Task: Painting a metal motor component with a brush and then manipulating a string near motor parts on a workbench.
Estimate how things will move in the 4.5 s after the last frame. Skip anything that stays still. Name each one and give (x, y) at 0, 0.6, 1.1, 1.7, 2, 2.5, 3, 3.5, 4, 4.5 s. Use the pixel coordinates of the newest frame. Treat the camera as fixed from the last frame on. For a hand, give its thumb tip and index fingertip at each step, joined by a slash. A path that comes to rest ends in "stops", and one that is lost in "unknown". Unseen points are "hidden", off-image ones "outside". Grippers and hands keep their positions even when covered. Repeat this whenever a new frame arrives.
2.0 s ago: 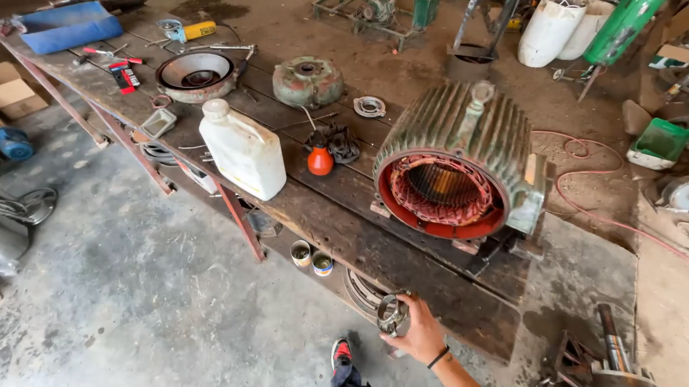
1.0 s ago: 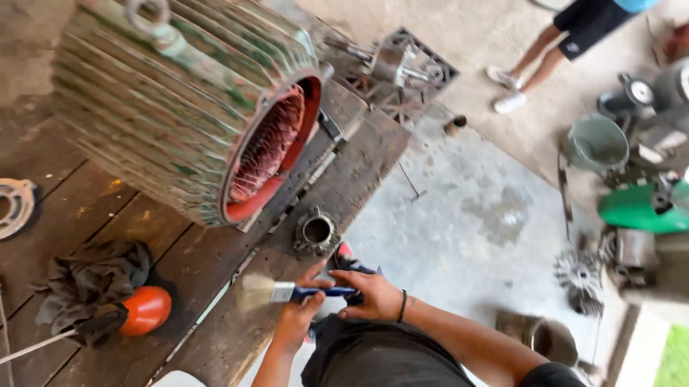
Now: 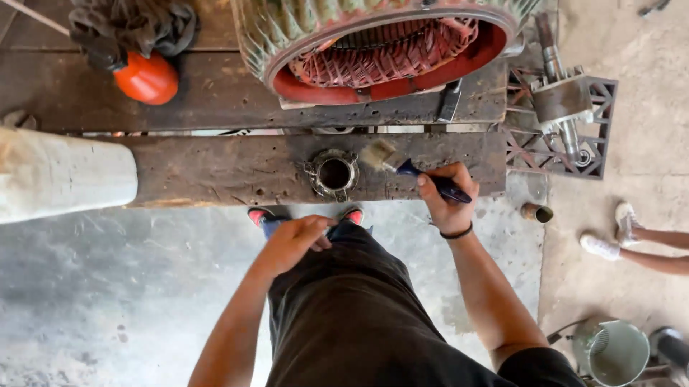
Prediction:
small round metal bearing cap: (334, 174) (334, 166) (335, 171) (321, 168) (326, 172) stops
paintbrush with dark blue handle: (409, 169) (377, 190) (394, 167) (358, 192) (363, 187) (376, 198) (376, 203) (371, 200) (362, 211) (357, 216)
left hand: (325, 223)/(334, 230) (340, 191)/(316, 151) (324, 188)/(340, 158) (323, 200)/(322, 180) (310, 196)/(318, 183) (318, 195)/(322, 188) (319, 195)/(322, 189) (317, 192)/(321, 187) (315, 190)/(319, 187) (326, 205)/(320, 164)
right hand: (417, 181)/(425, 180) (387, 196)/(393, 196) (393, 188)/(402, 183) (368, 198)/(372, 200) (374, 194)/(380, 193) (381, 205)/(389, 209) (379, 207)/(384, 211) (377, 200)/(387, 207) (371, 214)/(376, 219) (363, 224)/(371, 228)

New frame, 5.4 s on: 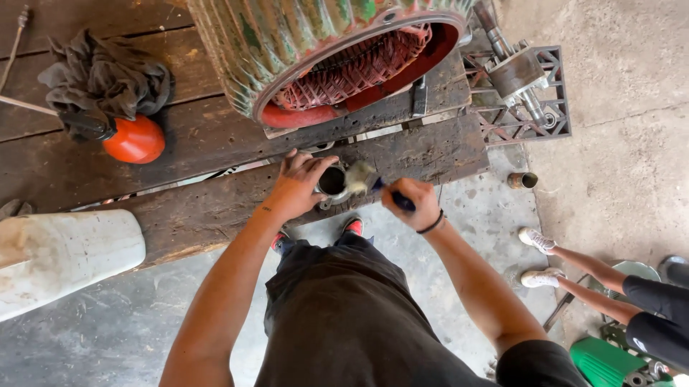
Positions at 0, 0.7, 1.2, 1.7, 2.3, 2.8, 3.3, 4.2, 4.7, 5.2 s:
small round metal bearing cap: (332, 181) (339, 180) (339, 179) (340, 177) (335, 177) (329, 176) (322, 176) (320, 182) (323, 184) (316, 182)
paintbrush with dark blue handle: (380, 186) (379, 181) (381, 179) (380, 175) (383, 169) (374, 174) (369, 174) (371, 181) (369, 165) (362, 183)
left hand: (323, 198)/(334, 157) (337, 198)/(342, 161) (338, 204)/(340, 158) (338, 197)/(332, 162) (338, 197)/(330, 159) unknown
right hand: (385, 192)/(394, 194) (384, 181)/(391, 182) (389, 182)/(396, 180) (385, 176)/(394, 174) (379, 180)/(386, 177) (370, 182)/(375, 173) (367, 177)/(375, 170) (373, 187)/(381, 184) (368, 179)/(377, 173) (363, 186)/(370, 184)

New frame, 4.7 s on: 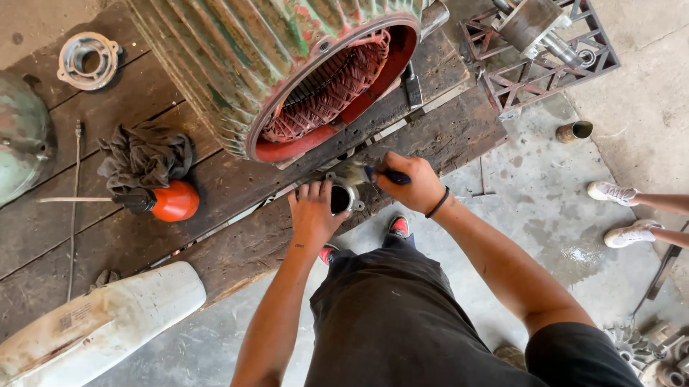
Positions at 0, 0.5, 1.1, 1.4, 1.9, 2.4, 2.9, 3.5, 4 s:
paintbrush with dark blue handle: (372, 172) (369, 191) (363, 187) (352, 190) (421, 189) (599, 213) (638, 178) (584, 229) (677, 163)
open tin can of solvent: (574, 131) (574, 131) (574, 131) (574, 131) (574, 131) (574, 131) (574, 131) (568, 138) (588, 135)
left hand: (346, 214)/(328, 184) (342, 216)/(320, 185) (328, 219)/(328, 183) (342, 213)/(320, 187) (338, 216)/(325, 179) (491, 235)/(496, 216) (582, 142)/(571, 144) (566, 132)/(563, 130) (588, 130)/(582, 118)
right hand: (375, 184)/(382, 177) (370, 193)/(377, 190) (363, 202)/(374, 199) (352, 196)/(364, 191) (438, 186)/(440, 192) (618, 210)/(613, 219) (641, 181)/(637, 184) (590, 230)/(586, 233) outside/(686, 172)

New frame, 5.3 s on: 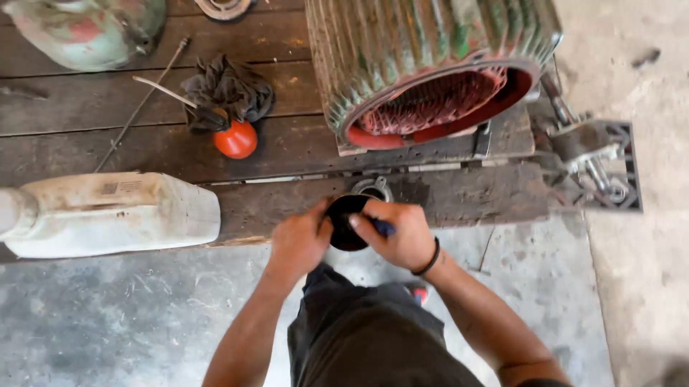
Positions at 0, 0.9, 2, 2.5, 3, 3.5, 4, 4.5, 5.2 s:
small round metal bearing cap: (372, 190) (372, 190) (368, 203) (364, 194) (366, 191) (368, 190) (375, 186) (370, 200) (366, 204)
paintbrush with dark blue handle: (372, 224) (384, 166) (364, 177) (360, 185) (360, 220) (386, 229) (409, 213) (410, 198) (401, 201)
open tin can of solvent: (349, 223) (265, 191) stops
left hand: (327, 217)/(327, 200) (315, 241)/(316, 224) (352, 208)/(345, 196) (351, 206)/(343, 193) (347, 202)/(342, 193) (347, 204)/(343, 195) (373, 215)/(363, 174) (360, 220)/(371, 187) (359, 222)/(366, 192)
right hand: (360, 218)/(371, 222) (372, 158)/(390, 164) (355, 172)/(371, 175) (355, 182)/(366, 186) (354, 237)/(367, 242) (385, 244)/(392, 250) (417, 212)/(426, 219) (408, 206)/(417, 212) (406, 204)/(415, 203)

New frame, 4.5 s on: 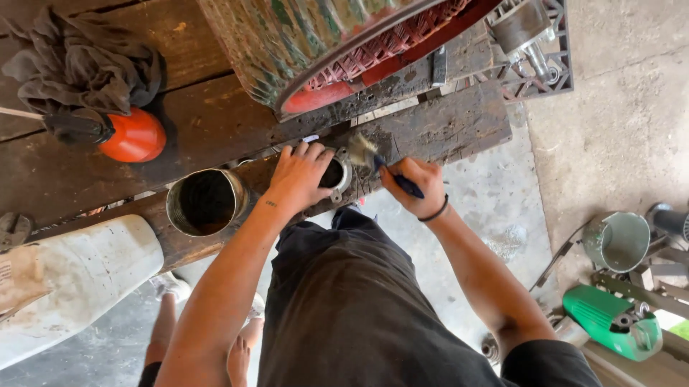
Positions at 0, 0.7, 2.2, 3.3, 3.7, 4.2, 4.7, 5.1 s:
paintbrush with dark blue handle: (382, 167) (371, 172) (373, 148) (364, 157) (367, 145) (358, 147) (348, 142) (364, 145)
left hand: (329, 195)/(332, 154) (328, 198)/(328, 163) (332, 197)/(323, 156) (336, 195)/(319, 156) (322, 198)/(328, 160) (334, 195)/(313, 161) (323, 188)/(314, 157) (335, 188)/(311, 147)
right hand: (382, 177)/(393, 181) (378, 173)/(388, 171) (378, 153)/(383, 147) (366, 155)/(374, 151) (362, 146)/(370, 142) (346, 157)/(355, 147) (350, 149)/(353, 145) (368, 156)/(367, 150)

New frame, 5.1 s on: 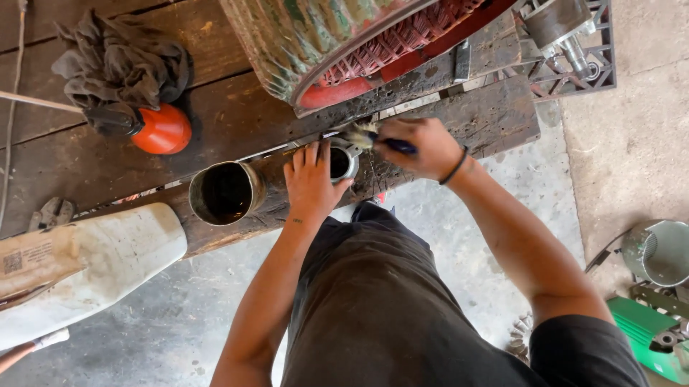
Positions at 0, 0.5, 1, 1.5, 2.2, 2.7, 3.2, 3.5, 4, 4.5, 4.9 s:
small round metal bearing cap: (340, 162) (360, 167) (336, 173) (335, 169) (339, 173) (337, 169) (340, 171) (339, 173) (339, 174) (351, 164) (345, 174)
paintbrush with dark blue handle: (378, 140) (452, 161) (434, 172) (332, 188) (359, 170) (342, 178) (366, 141) (368, 151) (361, 146) (233, 195) (296, 153)
left hand: (350, 183)/(327, 142) (357, 189)/(347, 146) (316, 199)/(307, 160) (341, 203)/(301, 157) (340, 199)/(305, 154) (341, 198)/(304, 156) (342, 197)/(313, 160) (342, 196)/(315, 163) (343, 196)/(317, 165) (337, 196)/(310, 175) (349, 200)/(319, 171)
right hand: (382, 150)/(381, 145) (458, 162)/(464, 162) (438, 176)/(443, 173) (330, 193)/(337, 188) (352, 179)/(361, 180) (349, 187)/(353, 188) (366, 149)/(372, 143) (366, 157)/(373, 155) (358, 151)/(364, 149) (228, 200)/(229, 194) (294, 156)/(301, 147)

